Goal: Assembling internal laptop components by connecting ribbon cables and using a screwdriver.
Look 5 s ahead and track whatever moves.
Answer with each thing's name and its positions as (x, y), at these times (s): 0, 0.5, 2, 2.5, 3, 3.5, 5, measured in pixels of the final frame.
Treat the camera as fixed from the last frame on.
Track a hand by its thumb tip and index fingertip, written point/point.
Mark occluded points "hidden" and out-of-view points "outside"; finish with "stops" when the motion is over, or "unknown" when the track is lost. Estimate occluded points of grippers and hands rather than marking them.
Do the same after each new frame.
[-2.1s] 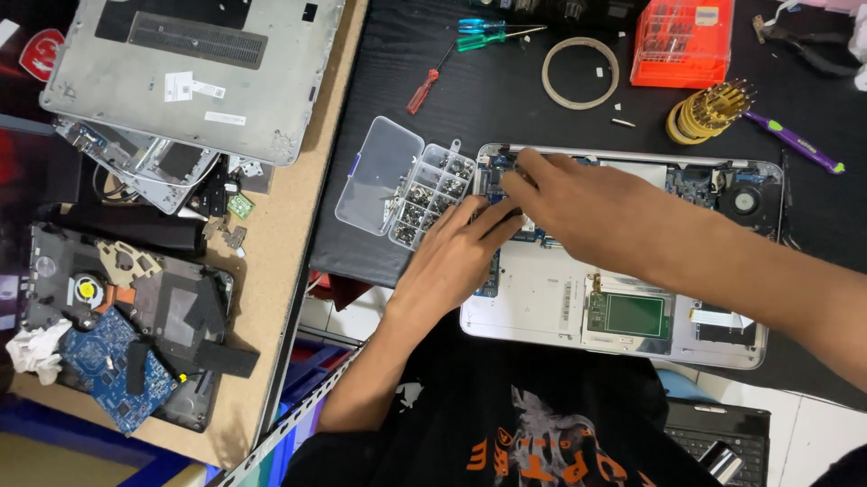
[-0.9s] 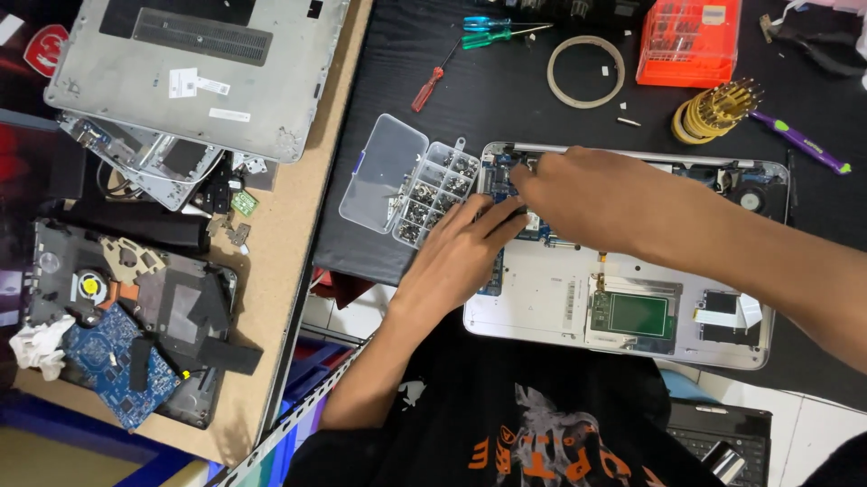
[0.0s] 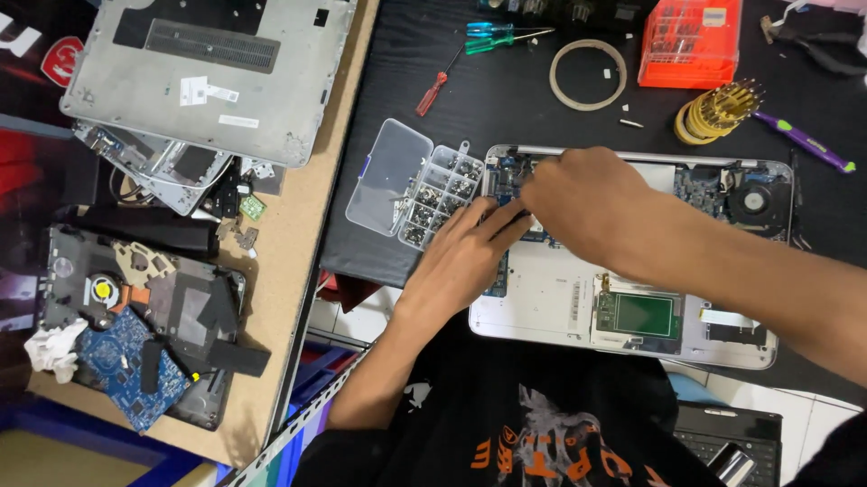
right hand: (563, 199)/(562, 203) (571, 194)/(552, 193) (579, 205)/(549, 197) (572, 208)/(558, 204) (567, 197)/(538, 187) (560, 202)/(535, 197) (553, 201)/(547, 205)

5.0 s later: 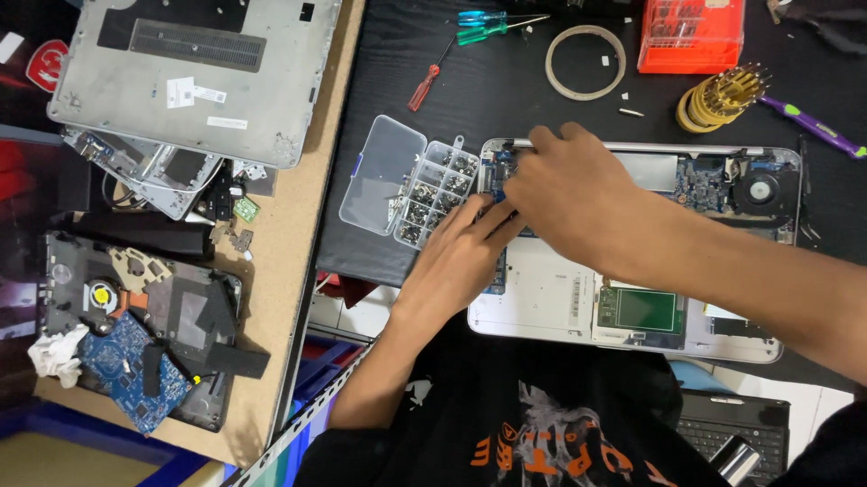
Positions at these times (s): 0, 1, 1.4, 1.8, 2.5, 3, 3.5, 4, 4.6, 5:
yellow and black screwdriver: hidden hidden (528, 160) hidden hidden hidden hidden hidden hidden (661, 170)
left hand: (482, 244)/(523, 223) (478, 242)/(520, 225) (478, 238)/(523, 222) (479, 239)/(522, 224) (482, 234)/(524, 219) (479, 238)/(525, 220) (480, 241)/(525, 222) (477, 240)/(524, 222) (479, 242)/(526, 220) (474, 237)/(531, 203)
right hand: (549, 196)/(543, 200) (554, 205)/(541, 202) (573, 199)/(537, 179) (554, 207)/(552, 215) (562, 198)/(550, 198) (554, 205)/(547, 192) (564, 204)/(553, 203) (550, 211)/(543, 201) (555, 205)/(549, 195) (635, 188)/(625, 165)

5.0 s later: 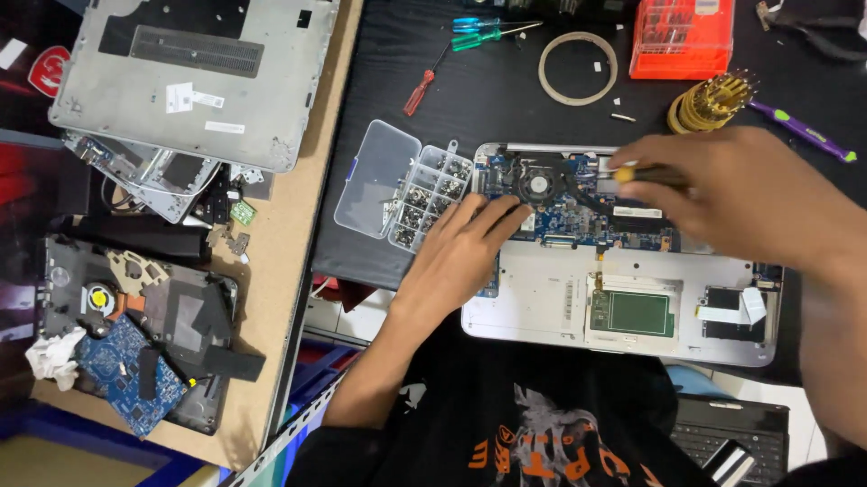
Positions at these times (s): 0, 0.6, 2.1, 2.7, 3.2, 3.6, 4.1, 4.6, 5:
yellow and black screwdriver: (650, 174) (700, 197) (840, 128) (825, 125) (857, 118) (846, 122) (772, 136) (752, 136) (787, 127)
purple and green toothbrush: (803, 131) (803, 131) (803, 131) (803, 131) (803, 131) (803, 131) (803, 131) (803, 131) outside
left hand: (468, 240)/(524, 207) (697, 177)/(704, 169) (732, 104)/(714, 113) (737, 94)/(726, 102) (736, 82)/(726, 97) (737, 84)/(719, 97) (748, 90)/(737, 99) (761, 81)/(744, 93) (758, 82)/(748, 88)
right hand: (625, 192)/(615, 170) (695, 209)/(673, 190) (828, 124)/(832, 110) (811, 123)/(811, 111) (845, 112)/(846, 99) (826, 116)/(842, 95) (774, 139)/(757, 123) (763, 136)/(738, 124) (746, 134)/(766, 113)

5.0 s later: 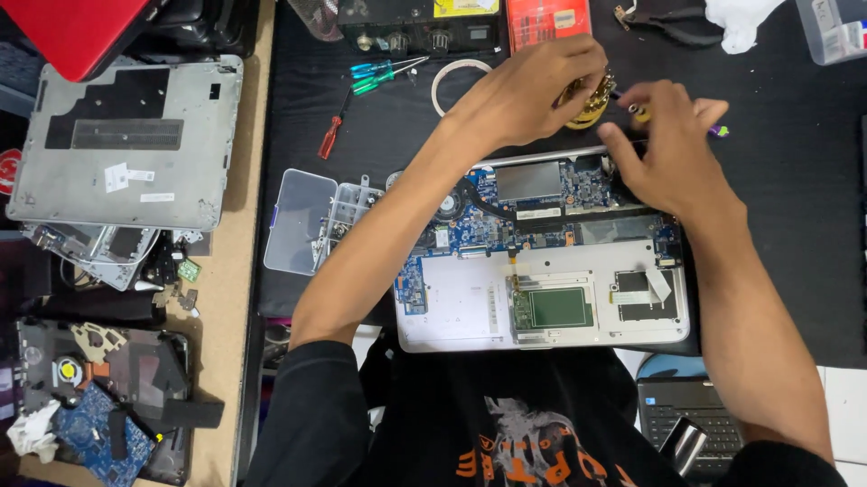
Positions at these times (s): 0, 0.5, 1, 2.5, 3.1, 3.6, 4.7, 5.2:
yellow cylindrical bit holder: (588, 103) (604, 105) (605, 107) (604, 104) (605, 105) (597, 105) (580, 102) (580, 102)
purple and green toothbrush: (713, 129) (710, 107) stops
left hand: (594, 84)/(587, 90) (599, 83)/(595, 92) (605, 82)/(601, 89) (602, 86)/(591, 95) (591, 90)/(584, 101) (577, 97)/(599, 88) (429, 235)/(429, 218) (415, 230)/(421, 230)
right hand: (606, 128)/(625, 106) (578, 116)/(613, 117) (576, 118)/(616, 119) (571, 121)/(595, 102) (572, 121)/(602, 114) (567, 134)/(623, 70) (515, 197)/(524, 185) (431, 231)/(431, 226)

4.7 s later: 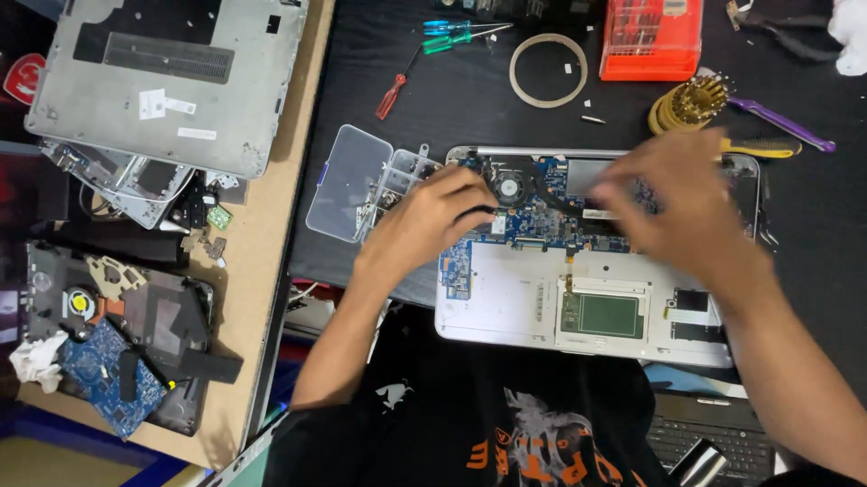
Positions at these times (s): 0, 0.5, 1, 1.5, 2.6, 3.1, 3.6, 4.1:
left hand: (492, 224)/(495, 206) (480, 216)/(485, 218) (486, 218)/(499, 213) (485, 216)/(502, 211) (488, 218)/(495, 214) (492, 215)/(500, 212) (502, 210)/(504, 209) (492, 216)/(495, 209)
right hand: (593, 198)/(606, 186) (492, 220)/(494, 214) (502, 215)/(502, 211) (500, 211)/(502, 201) (505, 215)/(502, 203) (506, 212)/(504, 203) (511, 208)/(508, 203) (514, 208)/(509, 204)

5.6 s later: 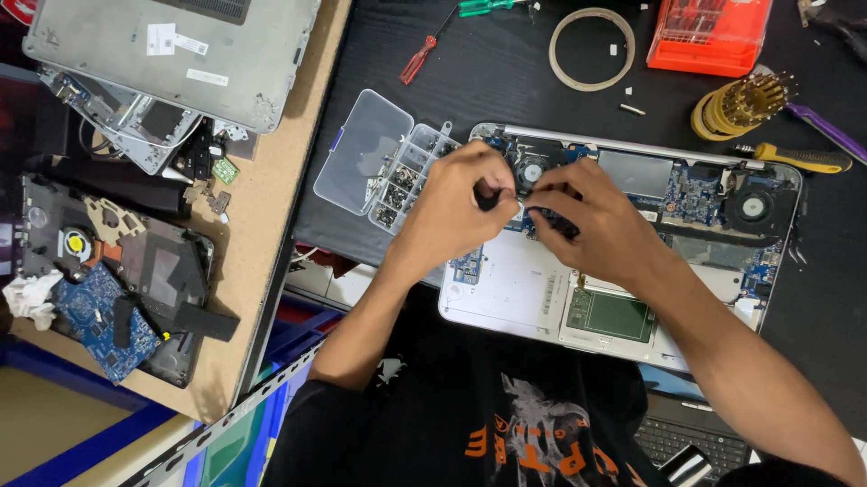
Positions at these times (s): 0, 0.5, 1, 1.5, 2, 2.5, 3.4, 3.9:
left hand: (507, 196)/(508, 195) (508, 172)/(522, 171) (501, 197)/(505, 203) (517, 194)/(518, 194) (507, 190)/(503, 191) (505, 193)/(508, 195) (495, 177)/(514, 182) (493, 175)/(519, 180)
right hand: (531, 212)/(529, 203) (536, 217)/(525, 215) (525, 204)/(528, 201) (532, 202)/(531, 196) (548, 203)/(536, 204) (546, 205)/(533, 209) (551, 202)/(538, 205) (554, 201)/(538, 205)

